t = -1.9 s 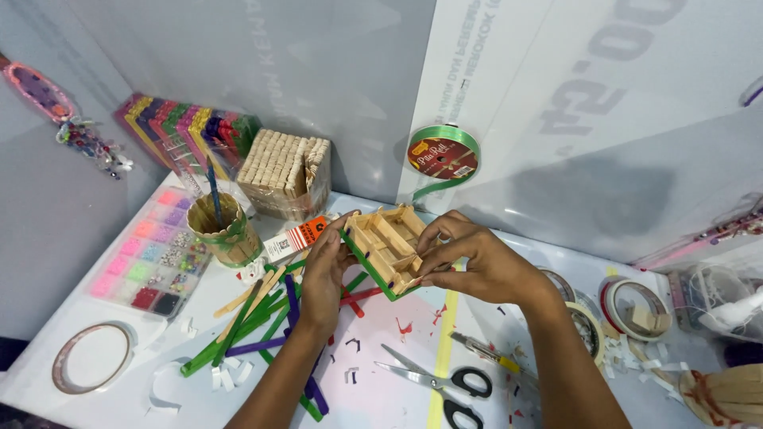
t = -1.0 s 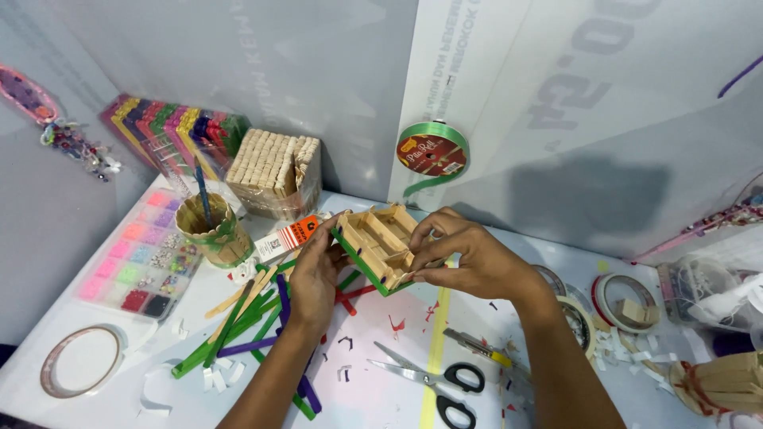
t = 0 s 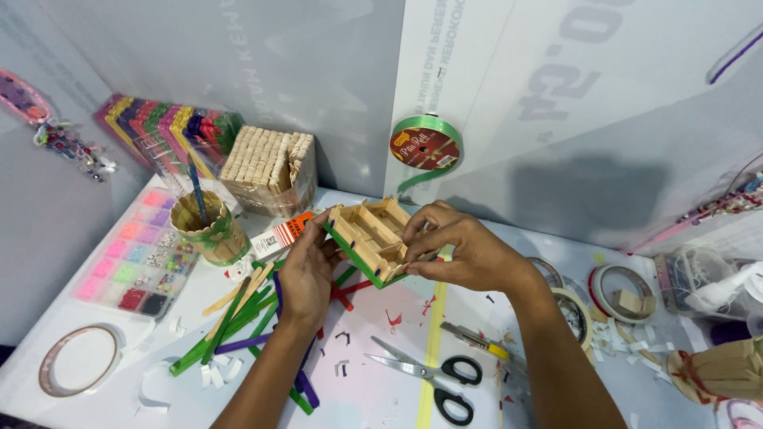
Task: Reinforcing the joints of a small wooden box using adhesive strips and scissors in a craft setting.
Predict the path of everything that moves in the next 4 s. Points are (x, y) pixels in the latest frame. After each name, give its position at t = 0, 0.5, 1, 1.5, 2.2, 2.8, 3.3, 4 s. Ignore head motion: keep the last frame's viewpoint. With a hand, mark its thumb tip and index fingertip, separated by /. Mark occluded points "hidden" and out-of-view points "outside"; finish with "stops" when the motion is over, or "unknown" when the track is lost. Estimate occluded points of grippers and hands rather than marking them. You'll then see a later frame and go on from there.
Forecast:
wooden craft-stick box with green trim: (374, 242) (401, 245) (399, 254) (406, 258) (405, 228) (408, 223) (416, 224) (419, 227)
left hand: (305, 227)/(335, 206) (371, 258)/(359, 210) (400, 278)/(395, 274) (391, 269)/(386, 267) (391, 272)/(388, 268) (389, 273)/(388, 271) (394, 279)/(397, 278) (401, 279)/(401, 282)
right hand: (407, 270)/(401, 265) (411, 268)/(408, 267) (408, 277)/(408, 279) (420, 243)/(414, 250) (444, 245)/(443, 239) (468, 206)/(457, 206) (468, 212)/(475, 204) (460, 226)/(469, 215)

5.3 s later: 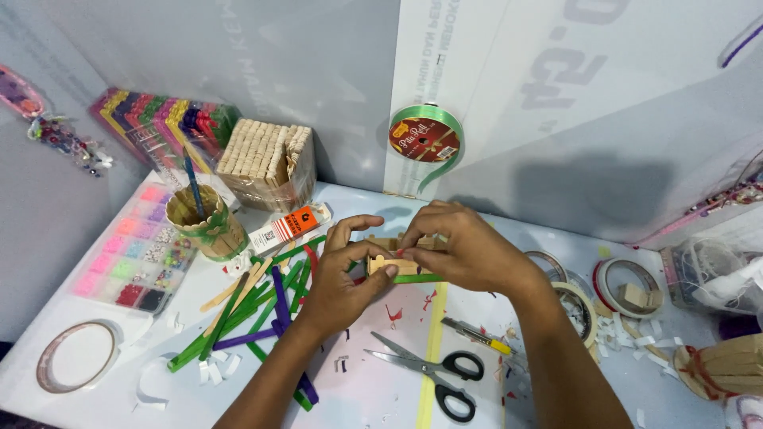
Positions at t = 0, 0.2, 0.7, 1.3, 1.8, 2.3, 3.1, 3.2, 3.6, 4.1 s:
wooden craft-stick box with green trim: (407, 257) (407, 255) (405, 256) (406, 245) (404, 236) (398, 230) (395, 238) (395, 238) (395, 237) (400, 240)
left hand: (394, 271)/(391, 264) (389, 265)/(386, 256) (395, 270)/(396, 248) (375, 265)/(387, 234) (375, 254)/(382, 235) (384, 261)/(400, 245) (376, 256)/(351, 200) (376, 256)/(351, 199) (373, 253)/(349, 199) (384, 254)/(356, 203)
right hand: (406, 257)/(405, 256) (417, 261)/(413, 261) (410, 271)/(410, 275) (457, 259)/(455, 259) (462, 241)/(457, 238) (410, 272)/(407, 272) (446, 266)/(442, 265) (446, 265)/(442, 264) (443, 267)/(441, 268) (453, 261)/(451, 259)

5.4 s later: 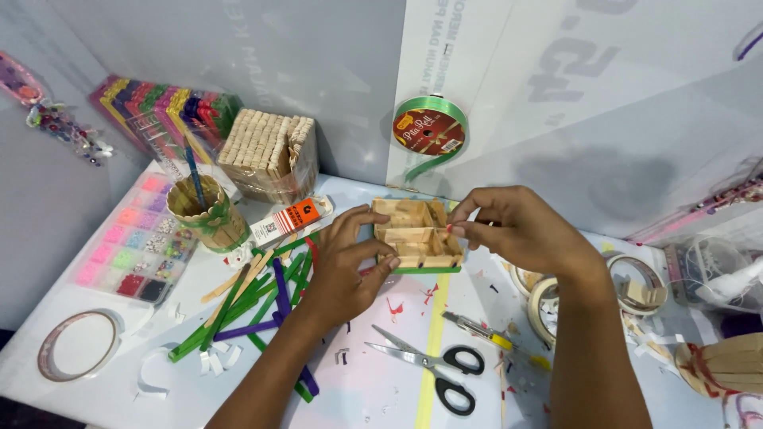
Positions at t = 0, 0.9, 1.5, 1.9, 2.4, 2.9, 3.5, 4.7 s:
thin white double-sided tape roll: (535, 273) (535, 273) (535, 273) (535, 273) (540, 270) (511, 230) (457, 270) (470, 260)
small wooden stick piece: hidden (393, 244) (390, 247) (399, 250) (391, 245) (400, 255) (425, 264) (431, 250)
left hand: (395, 259)/(391, 261) (392, 252)/(391, 249) (382, 243)/(397, 259) (392, 247)/(400, 252) (385, 240)/(389, 248) (397, 250)/(399, 251) (419, 272)/(420, 268) (426, 253)/(425, 239)
right hand: (460, 226)/(451, 226) (404, 246)/(397, 246) (402, 250)/(403, 257) (414, 261)/(411, 259) (543, 251)/(539, 248) (527, 240)/(524, 219) (466, 267)/(453, 253) (457, 256)/(458, 244)

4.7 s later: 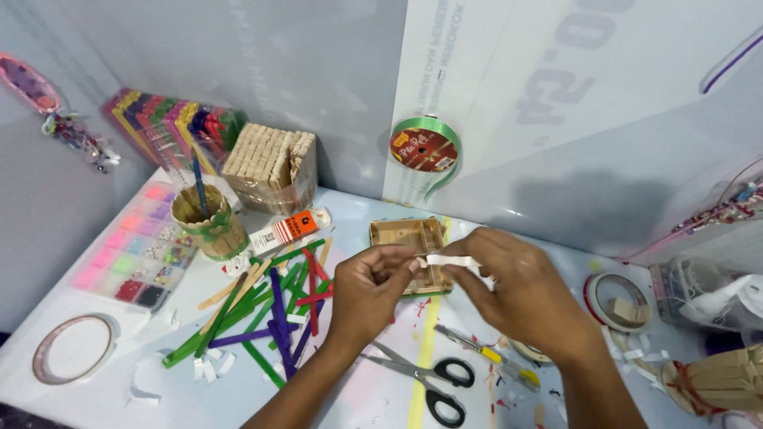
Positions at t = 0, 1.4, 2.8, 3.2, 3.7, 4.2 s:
thin white double-sided tape roll: (458, 271) (432, 272) (435, 269) (428, 273) stops
small wooden stick piece: (422, 262) (407, 268) (407, 266) (400, 269) stops
left hand: (417, 264)/(417, 251) (403, 270)/(403, 263) (400, 273)/(398, 247) stops
right hand: (445, 267)/(447, 256) (420, 266)/(413, 256) (428, 267)/(421, 256) (419, 271)/(412, 259) stops

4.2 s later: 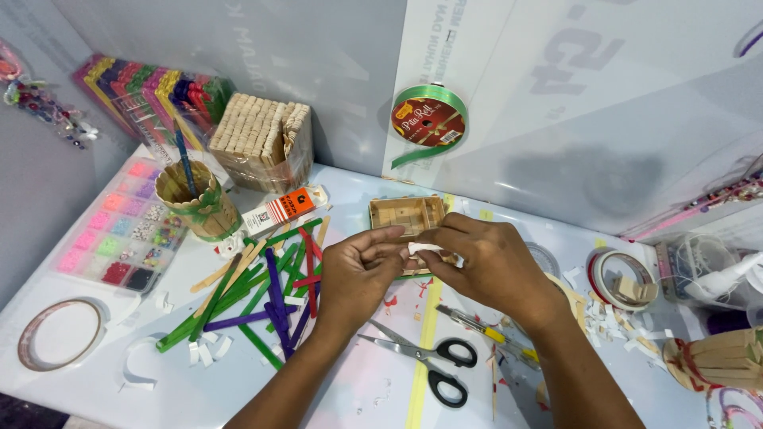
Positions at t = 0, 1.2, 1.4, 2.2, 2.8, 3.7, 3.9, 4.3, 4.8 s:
thin white double-sided tape roll: (436, 256) (439, 255) (437, 255) (440, 251) (438, 252) (440, 257) (442, 250) (427, 244) (425, 236)
small wooden stick piece: (404, 253) hidden hidden hidden hidden (402, 250) (402, 246) (395, 235) (399, 234)
left hand: (407, 255)/(406, 230) (407, 255)/(411, 240) (405, 258)/(408, 238) (406, 252)/(406, 232) (405, 255)/(403, 231) (399, 252)/(399, 223) (394, 249)/(393, 218) (391, 240)/(383, 212) (401, 241)/(391, 215)
right hand: (425, 251)/(418, 241) (420, 253)/(415, 242) (423, 252)/(416, 242) (421, 249)/(414, 238) (417, 250)/(409, 242) (416, 256)/(410, 244) (423, 246)/(418, 229) (406, 244)/(409, 226) (410, 233)/(414, 207)

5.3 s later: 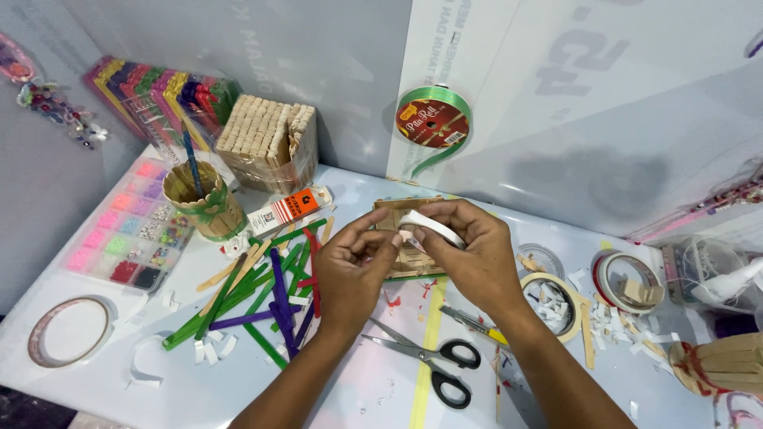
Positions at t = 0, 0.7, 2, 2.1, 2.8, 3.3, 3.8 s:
thin white double-sided tape roll: (432, 234) (425, 243) (403, 265) (403, 265) (414, 245) stops
small wooden stick piece: (404, 236) (386, 223) (375, 216) (375, 216) (386, 230) hidden hidden
left hand: (399, 241)/(387, 209) (380, 232)/(363, 206) (365, 224)/(338, 199) (367, 223)/(340, 198) (389, 235)/(357, 202) (392, 236)/(364, 204) (392, 234)/(369, 207)
right hand: (417, 233)/(416, 207) (406, 236)/(403, 221) (389, 260)/(385, 246) (388, 260)/(384, 246) (401, 236)/(402, 227) stops

